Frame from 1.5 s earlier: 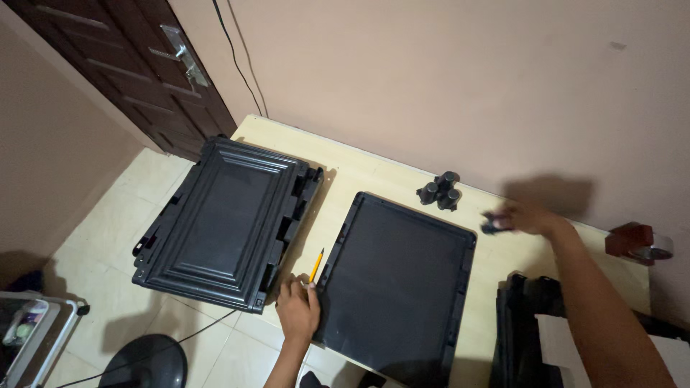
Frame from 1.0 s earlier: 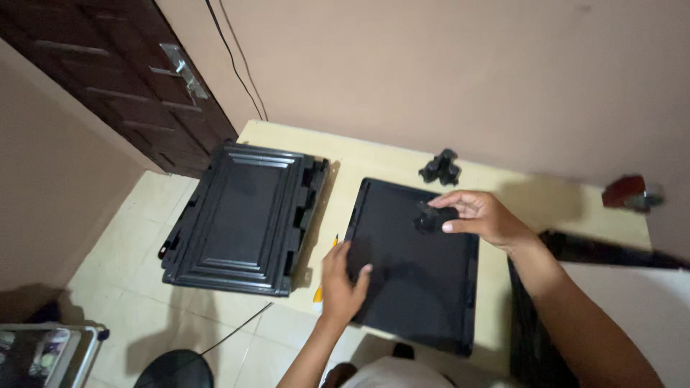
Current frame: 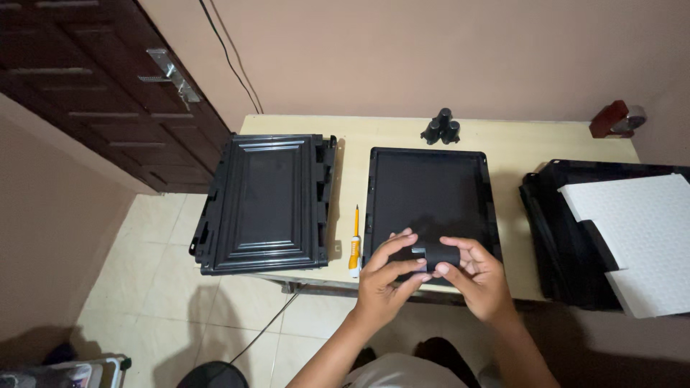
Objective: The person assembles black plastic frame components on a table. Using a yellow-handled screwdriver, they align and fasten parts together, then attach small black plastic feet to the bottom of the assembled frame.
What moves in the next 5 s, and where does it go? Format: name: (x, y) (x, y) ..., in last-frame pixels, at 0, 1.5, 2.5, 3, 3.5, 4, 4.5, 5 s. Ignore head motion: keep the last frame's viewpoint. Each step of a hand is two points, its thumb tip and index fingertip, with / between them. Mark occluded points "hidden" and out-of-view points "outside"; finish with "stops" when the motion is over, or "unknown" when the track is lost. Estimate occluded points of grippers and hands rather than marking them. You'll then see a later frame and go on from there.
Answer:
flat black plastic tray panel: (431, 210) (433, 216) (451, 195) (435, 184) (435, 178) (432, 175) (450, 181) (461, 181)
small black plastic foot: (436, 255) (508, 280) (564, 263) (509, 257) (489, 263) (514, 250) (510, 246) (500, 241)
left hand: (427, 278)/(424, 262) (389, 257)/(370, 238) (383, 264)/(376, 249) (386, 266)/(381, 251) (399, 267)/(401, 250) (406, 268)/(409, 251) (418, 239)/(412, 217) (473, 265)/(452, 222)
right hand: (442, 268)/(442, 242) (508, 274)/(501, 267) (581, 257)/(539, 241) (520, 253)/(479, 235) (495, 260)/(460, 244) (530, 246)/(488, 224) (506, 266)/(505, 229) (496, 260)/(492, 225)

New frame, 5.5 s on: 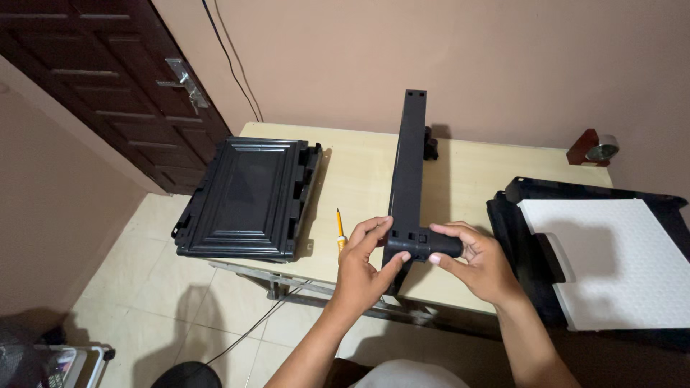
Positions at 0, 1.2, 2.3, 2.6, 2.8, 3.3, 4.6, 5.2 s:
small black plastic foot: (440, 245) (436, 249) (418, 254) (418, 253) (419, 248) hidden (411, 255) (413, 252)
left hand: (406, 254)/(392, 218) (421, 262)/(409, 210) (418, 271)/(411, 224) (419, 265)/(414, 227) (414, 241)/(415, 228) (420, 232)/(419, 223) (414, 265)/(405, 223) (414, 271)/(407, 225)
right hand: (434, 260)/(431, 229) (428, 270)/(431, 236) (425, 273)/(430, 263) (429, 256)/(434, 254) (426, 245)/(430, 245) (420, 246)/(422, 242) (420, 272)/(434, 268) (420, 271)/(426, 267)

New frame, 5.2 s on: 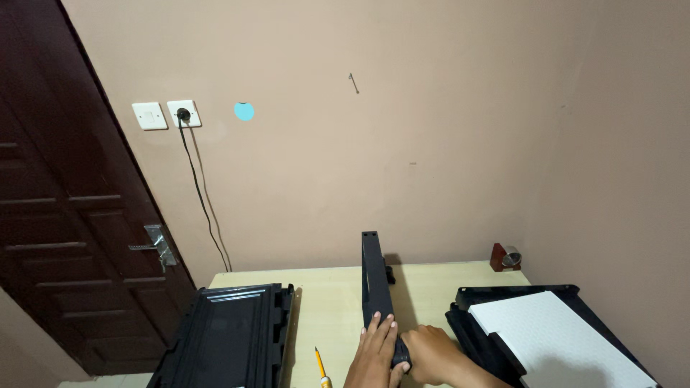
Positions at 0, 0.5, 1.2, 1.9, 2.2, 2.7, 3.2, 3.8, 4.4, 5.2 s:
left hand: (407, 367)/(391, 324) (407, 360)/(392, 319) (398, 316)/(376, 287) (386, 312)/(366, 294) (386, 312)/(366, 295) (386, 312)/(365, 293) (384, 312)/(364, 292) (386, 311)/(363, 294) (385, 311)/(356, 294) (381, 310)/(372, 290)
right hand: (412, 365)/(416, 360) (414, 359)/(416, 347) (412, 368)/(416, 351) (423, 359)/(420, 355) stops

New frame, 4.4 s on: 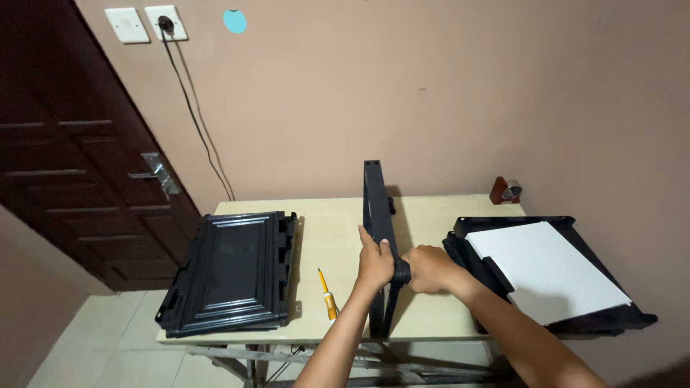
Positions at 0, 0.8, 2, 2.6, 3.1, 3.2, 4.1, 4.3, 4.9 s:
small black plastic foot: (403, 271) (403, 270) (404, 269) (405, 268) (404, 268) (405, 267) (412, 266) stops
left hand: (384, 241)/(357, 225) (382, 239)/(373, 221) (383, 238)/(374, 220) (380, 239)/(379, 223) (373, 240)/(375, 226) (375, 240)/(377, 225) (408, 276)/(372, 255) (413, 276)/(381, 250) (412, 277)/(379, 251)
right hand: (419, 281)/(414, 276) (419, 279)/(413, 277) (419, 280)/(413, 278) (420, 281)/(412, 278) (419, 282)/(414, 276) (419, 281)/(414, 277) (417, 261)/(409, 262) (410, 250)/(413, 268) (412, 252)/(413, 270)

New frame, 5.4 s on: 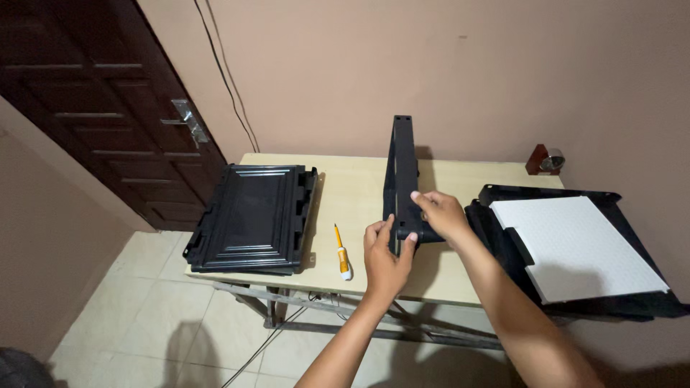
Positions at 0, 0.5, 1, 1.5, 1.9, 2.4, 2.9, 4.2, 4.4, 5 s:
flat black plastic tray panel: (403, 189) (398, 187) (399, 185) (399, 185) (384, 189) (388, 191) (393, 186) (398, 185) (399, 184) (390, 182)
small black plastic foot: (430, 233) (426, 229) (429, 242) (413, 275) (396, 278) (394, 279) (402, 276) (408, 279) (408, 279) (389, 267)
yellow-handled screwdriver: (342, 253) (342, 253) (342, 253) (342, 253) (342, 253) (342, 253) (342, 253) (342, 253) (342, 253) (332, 233)
left hand: (412, 237)/(391, 216) (405, 229)/(388, 213) (410, 241)/(399, 222) (393, 283)/(383, 263) (380, 287)/(371, 271) (370, 257)/(360, 234) (388, 224)/(389, 192) (391, 228)/(394, 196) (394, 229)/(396, 196) (394, 222)/(399, 196)
right hand: (416, 195)/(416, 206) (406, 189)/(407, 195) (411, 204)/(409, 197) (400, 257)/(407, 242) (385, 266)/(392, 251) (388, 273)/(396, 263) (396, 275)/(397, 264) (408, 273)/(407, 272) (409, 273)/(409, 272) (331, 261)/(336, 252)

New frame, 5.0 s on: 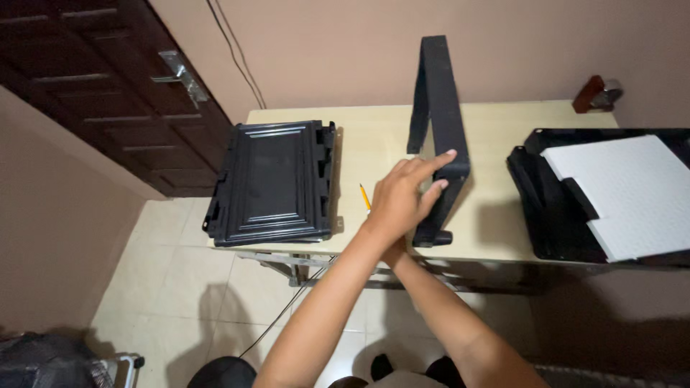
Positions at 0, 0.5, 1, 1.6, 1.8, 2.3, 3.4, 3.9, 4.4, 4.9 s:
flat black plastic tray panel: (439, 135) (446, 122) (441, 117) (456, 138) (459, 139) (434, 138) (435, 138) (434, 137) (438, 133) (420, 134)
small black plastic foot: (441, 238) (443, 238) (447, 238) (442, 236) (441, 235) (437, 233) (434, 235) (433, 236) (420, 235) (418, 232)
yellow-handled screwdriver: (367, 200) (422, 296) (457, 291) (469, 291) (464, 286) (448, 279) (436, 284) (461, 282) (426, 265) (430, 285)
left hand: (444, 184)/(452, 152) (458, 187)/(468, 151) (482, 201)/(498, 173) (464, 228)/(504, 223) (468, 213)/(444, 168) (445, 199)/(423, 179) (449, 203)/(422, 188) (447, 202)/(422, 186) (444, 204)/(420, 186) (432, 197)/(405, 185)
right hand: (357, 226)/(361, 216) (426, 314)/(423, 305) (446, 311)/(444, 303) (445, 303)/(446, 294) (442, 297)/(442, 288) (432, 298)/(432, 288) (433, 293)/(429, 296) (457, 298)/(457, 293) (433, 274)/(432, 261) (435, 296)/(436, 283)

